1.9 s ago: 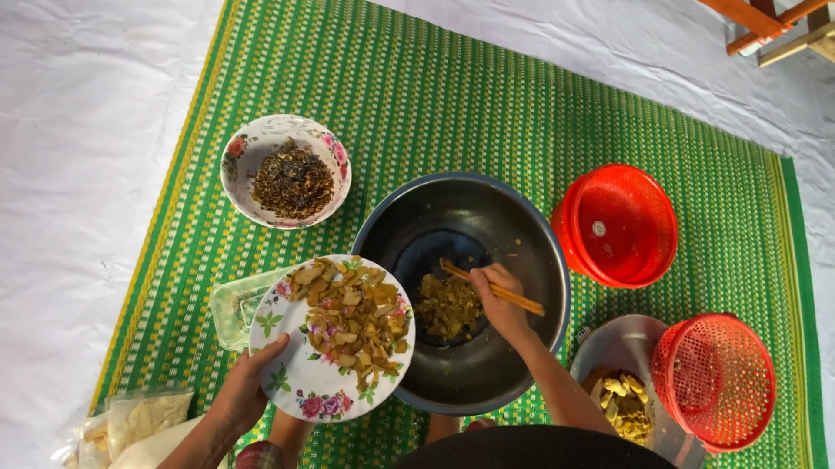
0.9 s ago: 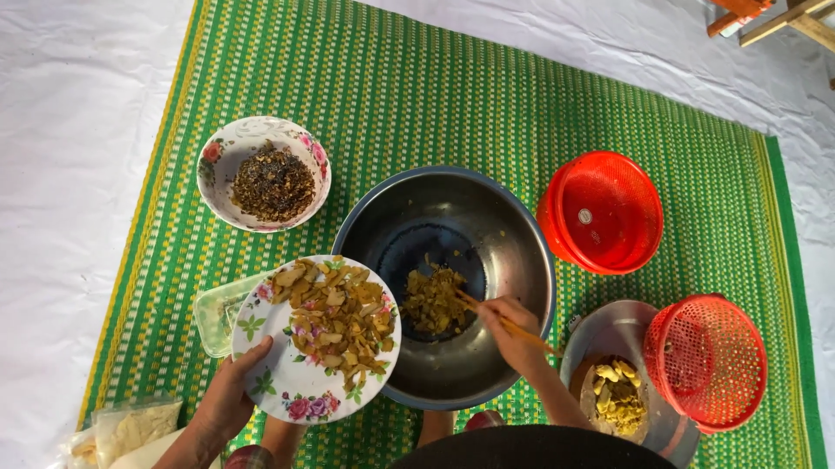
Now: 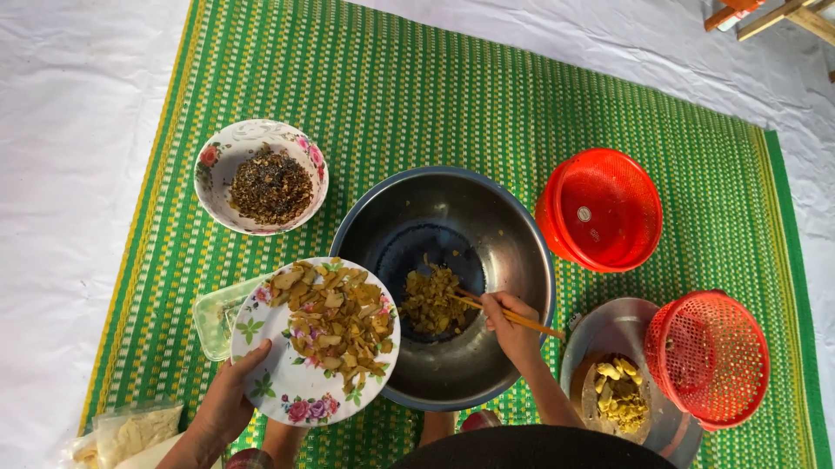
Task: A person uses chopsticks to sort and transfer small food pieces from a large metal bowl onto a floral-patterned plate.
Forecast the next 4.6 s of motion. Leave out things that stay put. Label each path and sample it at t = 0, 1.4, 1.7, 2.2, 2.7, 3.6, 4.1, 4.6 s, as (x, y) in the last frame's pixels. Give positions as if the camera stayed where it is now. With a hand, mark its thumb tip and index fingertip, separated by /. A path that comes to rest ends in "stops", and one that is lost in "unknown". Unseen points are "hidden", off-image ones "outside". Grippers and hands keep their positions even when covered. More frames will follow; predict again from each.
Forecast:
pair of wooden chopsticks: (506, 314) (409, 341) (411, 346) (456, 350) (508, 339) (517, 336) (443, 389) (498, 340)
right hand: (486, 301)/(481, 307) (400, 329)/(377, 340) (391, 342)/(377, 340) (435, 339)/(425, 345) (494, 320)/(480, 325) (527, 317)/(494, 334) (414, 384)/(405, 383) (480, 325)/(478, 343)

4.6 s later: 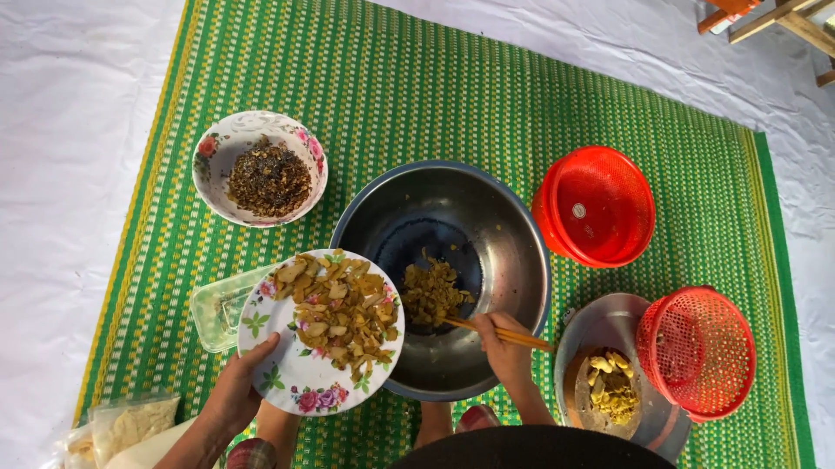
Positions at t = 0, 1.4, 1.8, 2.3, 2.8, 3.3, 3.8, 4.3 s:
pair of wooden chopsticks: (496, 332) (520, 332) (503, 329) (501, 337) (492, 351) (498, 315) (490, 302) (485, 317)
right hand: (478, 317)/(476, 335) (504, 314)/(488, 324) (486, 315)/(492, 335) (514, 316)/(485, 336) (483, 337)/(468, 357) (490, 299)/(476, 304) (477, 289)/(475, 306) (494, 295)/(474, 313)

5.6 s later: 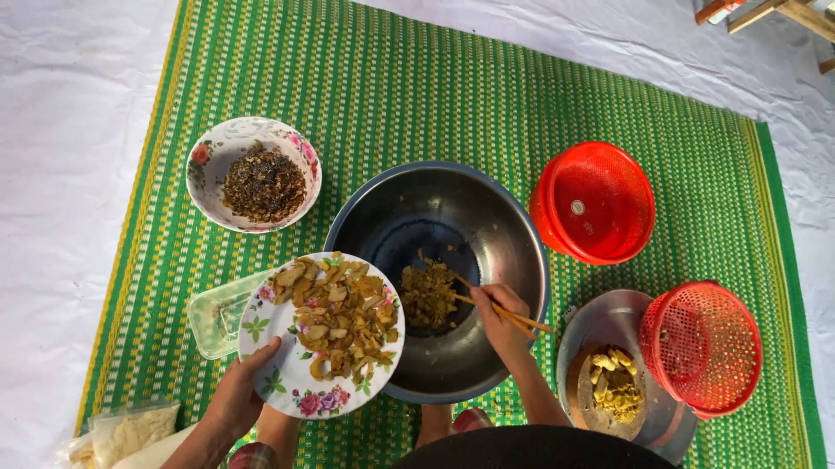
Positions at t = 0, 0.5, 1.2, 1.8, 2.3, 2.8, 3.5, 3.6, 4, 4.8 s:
pair of wooden chopsticks: (501, 310) (519, 302) (515, 301) (448, 334) (413, 376) (399, 374) (433, 382) (482, 365) (493, 312) (439, 349)
right hand: (475, 292)/(475, 295) (530, 280)/(496, 297) (512, 282)/(496, 289) (460, 311)/(436, 332) (383, 376)/(375, 377) (372, 374)/(363, 377) (402, 386)/(395, 379) (458, 359)/(449, 364) (480, 295)/(477, 306) (439, 339)/(418, 351)

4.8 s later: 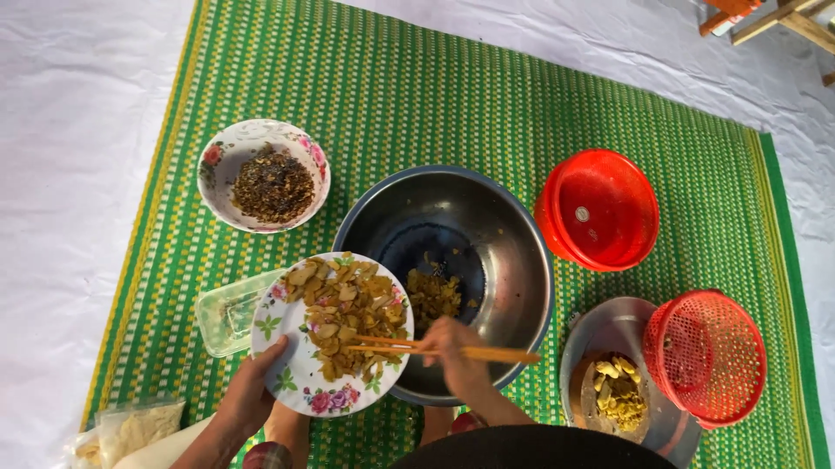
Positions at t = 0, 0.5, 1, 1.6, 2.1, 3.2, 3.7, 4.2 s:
white floral plate: (333, 335) (334, 333) (323, 356) (338, 343) (328, 340) (313, 328) stops
pair of wooden chopsticks: (444, 349) (477, 339) (497, 314) (422, 284) (434, 293) (517, 310) (497, 311) (513, 314)
left hand: (288, 338)/(298, 337) (282, 342)/(296, 332) (268, 329)/(282, 329) (288, 284)/(300, 289) (261, 365)/(284, 364) (248, 350)/(265, 344) stops
right hand: (444, 339)/(422, 351) (454, 325)/(431, 329) (483, 296)/(469, 312) (397, 286)/(401, 302) (422, 299)/(419, 307) (530, 290)/(499, 304) (490, 296)/(479, 309) (533, 295)/(507, 311)

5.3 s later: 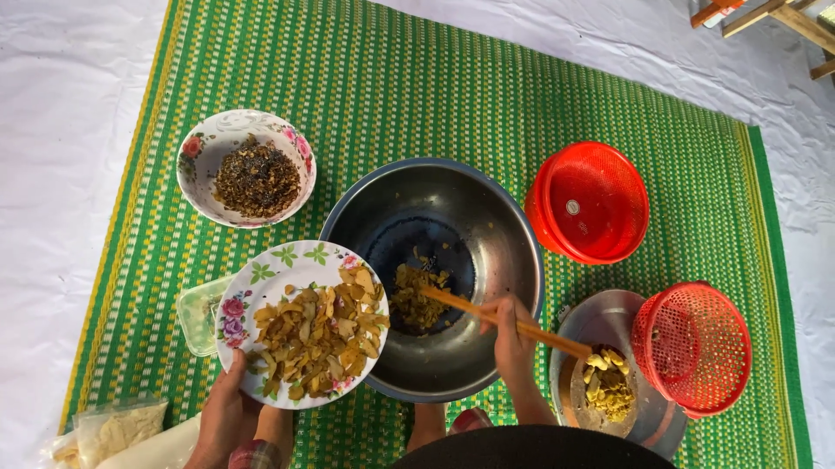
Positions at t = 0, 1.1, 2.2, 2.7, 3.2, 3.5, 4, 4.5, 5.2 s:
white floral plate: (303, 324) (303, 325) (303, 324) (302, 324) (301, 325) (300, 326) (305, 325) (237, 317) (272, 327)
pair of wooden chopsticks: (506, 320) (515, 317) (490, 313) (490, 308) (506, 302) (487, 300) (437, 301) (428, 274) (439, 319)
left hand: (239, 347)/(261, 337) (242, 347)/(260, 336) (242, 347)/(264, 342) (239, 346)/(262, 339) (236, 349)/(253, 339) (237, 350)/(254, 338) (236, 350)/(260, 338) (200, 388)/(169, 352) (191, 349)/(218, 345)
right hand: (506, 306)/(482, 317) (531, 294)/(503, 313) (476, 295)/(462, 305) (478, 296)/(470, 305) (510, 282)/(489, 295) (506, 279)/(479, 295) (423, 292)/(412, 301) (414, 262)/(408, 270) (419, 308)/(422, 323)

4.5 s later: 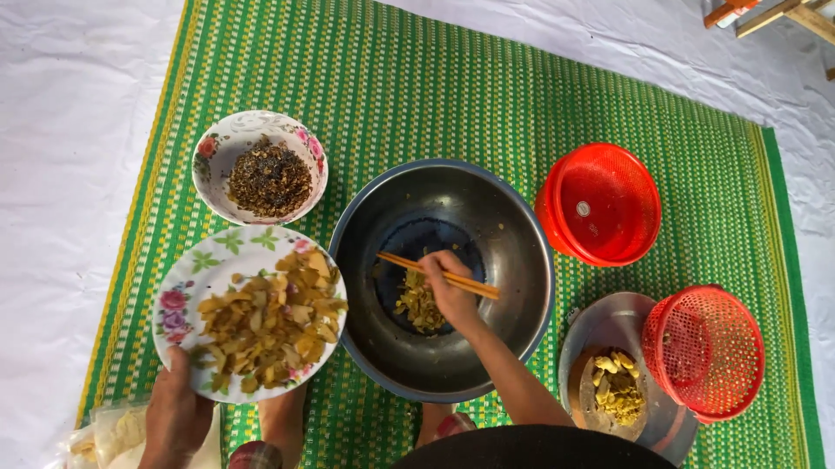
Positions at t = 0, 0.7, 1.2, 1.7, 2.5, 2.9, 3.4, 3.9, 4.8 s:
white floral plate: (249, 314) (284, 324) (314, 335) stops
pair of wooden chopsticks: (438, 274) (450, 319) (497, 283) (497, 301) (506, 319) (487, 327) (494, 312) (508, 315) (462, 301)
left hand: (214, 384)/(184, 348) (206, 345)/(231, 342) (242, 345)/(258, 336) (245, 340)/(264, 340) (245, 341)/(267, 334) (248, 342)/(272, 335) stops
right hand: (425, 262)/(419, 269) (430, 307)/(433, 322) (482, 272)/(479, 271) (478, 287)/(472, 296) (492, 303)/(484, 315) (474, 310)/(477, 333) (486, 300)/(473, 307) (494, 301)/(487, 311) (459, 290)/(447, 303)

